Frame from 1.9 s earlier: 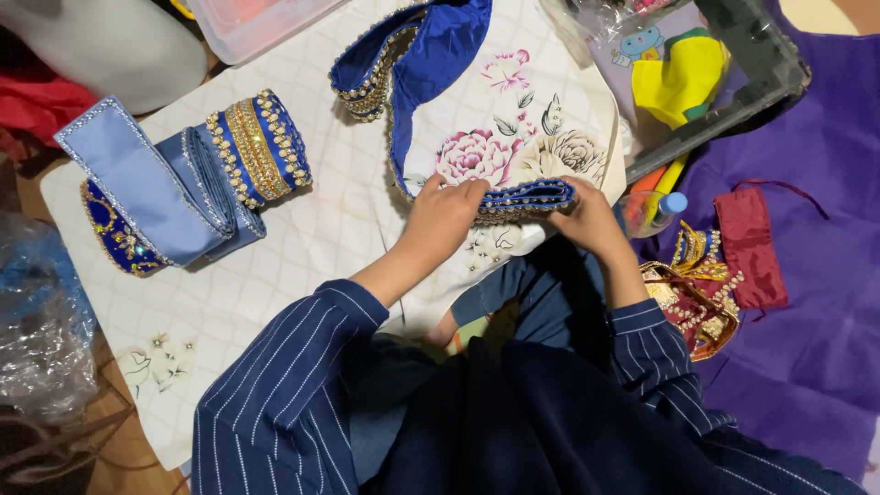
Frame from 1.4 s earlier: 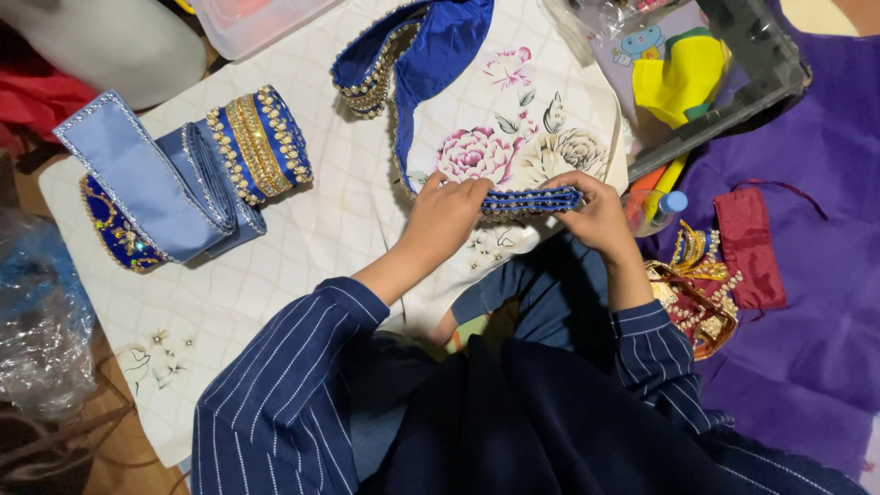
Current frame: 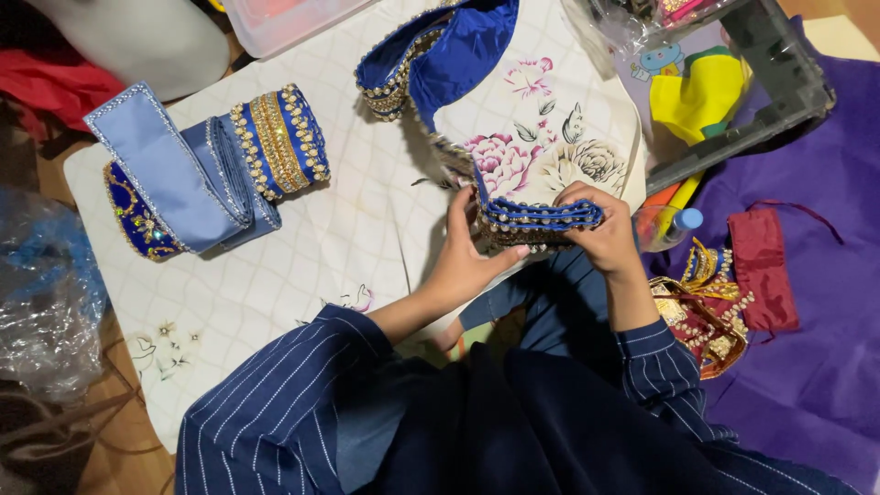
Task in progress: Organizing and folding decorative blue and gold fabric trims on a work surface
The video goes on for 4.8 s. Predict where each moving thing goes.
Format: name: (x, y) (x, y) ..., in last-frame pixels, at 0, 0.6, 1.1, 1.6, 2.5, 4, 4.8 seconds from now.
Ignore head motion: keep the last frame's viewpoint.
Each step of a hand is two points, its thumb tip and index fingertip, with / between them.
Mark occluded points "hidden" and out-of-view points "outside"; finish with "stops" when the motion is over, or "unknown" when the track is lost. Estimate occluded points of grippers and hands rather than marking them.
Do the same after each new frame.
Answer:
royal blue sash with gold beaded trim: (529, 221) (510, 220) (502, 208) (493, 208) (486, 206) (508, 202) (498, 198)
left hand: (537, 250)/(474, 181) (508, 244)/(488, 208) (487, 235)/(484, 194) (483, 228)/(473, 182) (451, 230)/(457, 196) (484, 218)/(473, 196) (487, 231)/(480, 177)
right hand: (554, 231)/(563, 210) (523, 228)/(527, 209) (511, 220)/(496, 191) (503, 208)/(470, 167) (516, 186)/(498, 173) (529, 218)/(511, 175) (520, 185)/(501, 172)

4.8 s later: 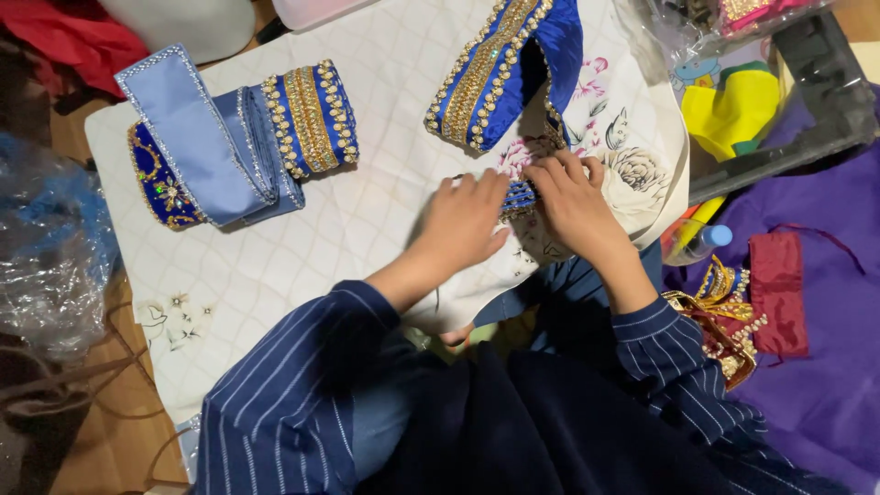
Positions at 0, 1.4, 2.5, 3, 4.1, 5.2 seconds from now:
royal blue sash with gold beaded trim: (518, 197) (512, 246) (552, 209) (541, 198) (548, 216) (529, 203)
left hand: (502, 229)/(501, 174) (509, 195)/(495, 191) (495, 205)/(493, 189) (494, 213)/(504, 186) (457, 150)/(452, 137) (506, 227)/(524, 168)
right hand: (544, 185)/(526, 170) (532, 224)/(525, 221) (557, 240)/(575, 275) (548, 221)/(550, 240) (537, 211)/(554, 207) (518, 236)/(544, 149)

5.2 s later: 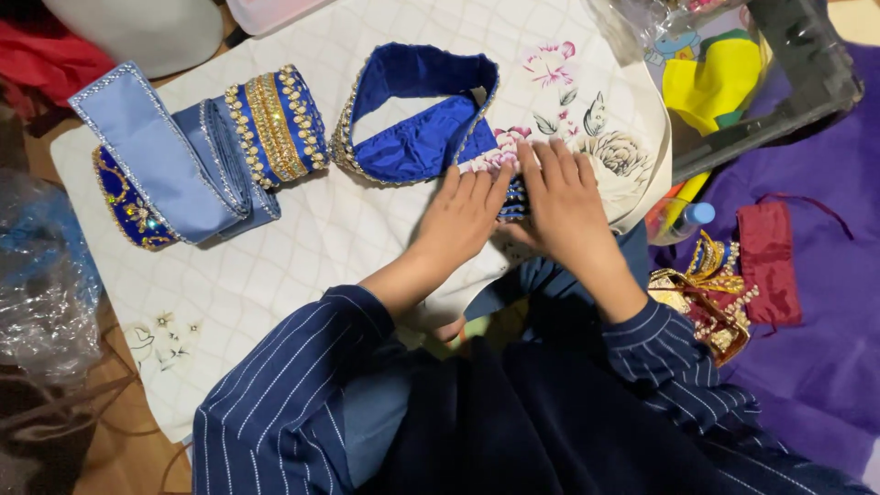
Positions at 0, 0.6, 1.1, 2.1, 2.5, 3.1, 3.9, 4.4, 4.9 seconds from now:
royal blue sash with gold beaded trim: (513, 198) (521, 192) (529, 194) (538, 195) (543, 195) (540, 201) (545, 195) (548, 157) (540, 158)
left hand: (494, 223)/(505, 163) (501, 216)/(504, 165) (504, 214)/(505, 164) (490, 214)/(496, 170) (495, 213)/(496, 169) (485, 209)/(492, 171) (487, 204)/(493, 162) (509, 198)/(507, 152) (520, 221)/(486, 124)
right hand: (504, 232)/(523, 142) (542, 220)/(540, 155) (560, 223)/(556, 150) (562, 210)/(562, 167) (560, 211)/(571, 173) (555, 233)/(568, 163) (560, 227)/(566, 180) (564, 182)/(592, 164) (542, 193)/(585, 174)

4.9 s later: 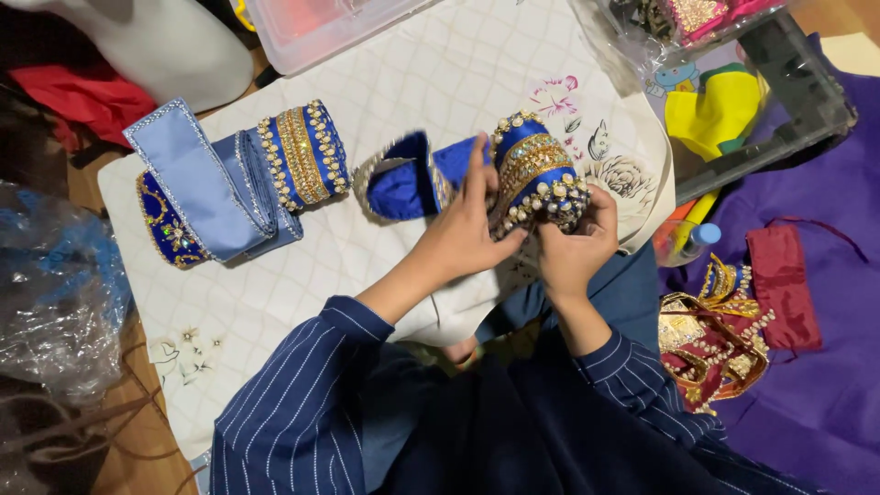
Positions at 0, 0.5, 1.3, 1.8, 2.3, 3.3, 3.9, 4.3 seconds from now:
royal blue sash with gold beaded trim: (536, 173) (546, 183) (539, 194) (526, 222) (522, 217) (517, 222) stops
left hand: (519, 231)/(485, 143) (530, 251)/(514, 167) (516, 260)/(524, 186) (493, 251)/(495, 203) (483, 243)/(484, 185) (505, 241)/(507, 177) (510, 224)/(513, 191) (506, 211)/(510, 192)
right hand: (540, 207)/(579, 188) (549, 191)/(572, 188) (553, 197)/(535, 197) (570, 240)/(585, 177) (544, 239)/(551, 190) (531, 249)/(527, 193) (519, 257)/(524, 190) (537, 228)/(519, 193)

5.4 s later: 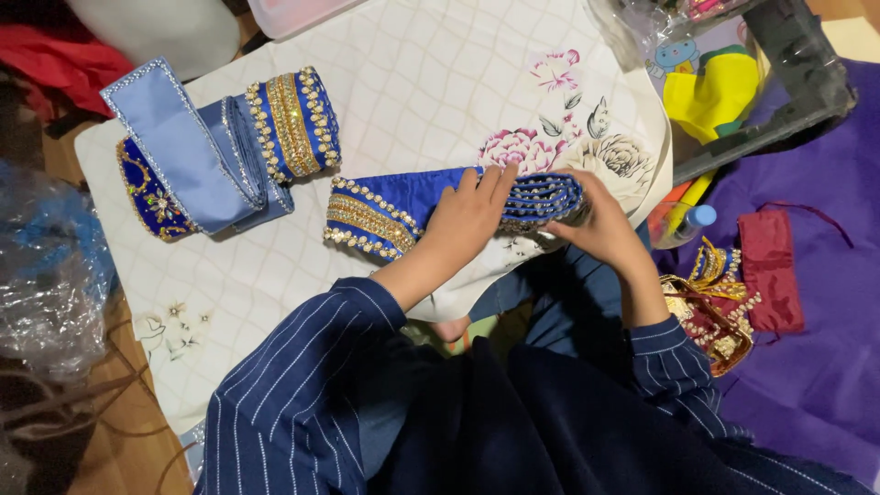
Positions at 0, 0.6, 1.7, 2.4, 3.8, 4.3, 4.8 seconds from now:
royal blue sash with gold beaded trim: (536, 201) (547, 170) (496, 202) (494, 214) (540, 140) (548, 144) (533, 212)
left hand: (493, 193)/(510, 161) (491, 206)/(509, 147) (483, 233)/(477, 170) (487, 230)/(487, 175) (521, 182)/(511, 191) (488, 181)/(497, 174) (476, 147)/(496, 162)
right hand: (548, 231)/(559, 174) (535, 207)/(566, 155) (523, 226)/(505, 181) (508, 255)/(496, 168) (543, 165)/(561, 135) (534, 195)/(568, 151) (544, 229)/(565, 191)

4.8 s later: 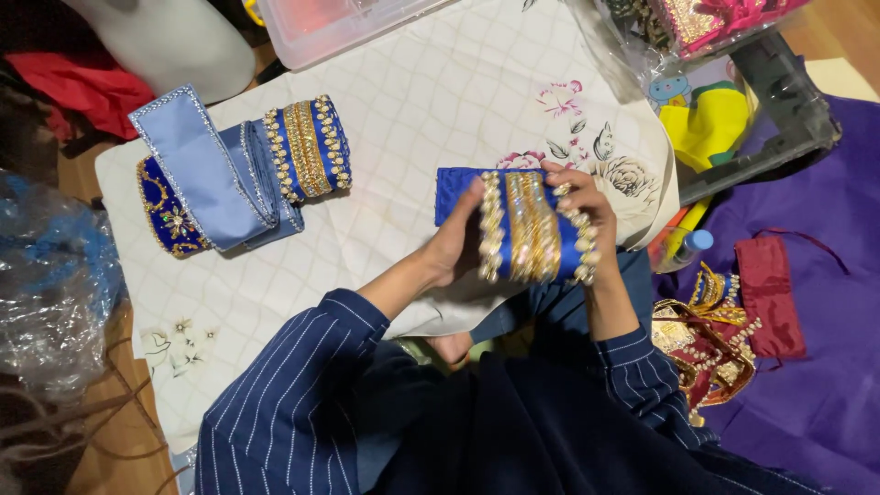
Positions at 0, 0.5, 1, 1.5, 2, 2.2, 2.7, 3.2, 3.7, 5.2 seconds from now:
royal blue sash with gold beaded trim: (533, 227) (499, 195) (519, 187) (547, 176) (528, 186) (535, 204) (521, 235) (514, 238) (528, 227) (508, 219)
left hand: (483, 162)/(498, 181) (484, 194)/(461, 150) (535, 222)/(471, 150) (541, 255)/(491, 174) (509, 233)/(488, 174) (498, 251)/(501, 187) (503, 257)/(517, 205) (509, 263)/(510, 200) (513, 252)/(514, 200) (500, 246)/(504, 191)
right hand: (545, 243)/(564, 208) (553, 232)/(539, 158) (542, 220)/(538, 194) (576, 215)/(544, 202) (542, 216)/(558, 174) (571, 204)/(586, 171) (537, 205)/(538, 181) (519, 220)/(516, 185) (544, 214)/(549, 188) (504, 222)/(505, 180)

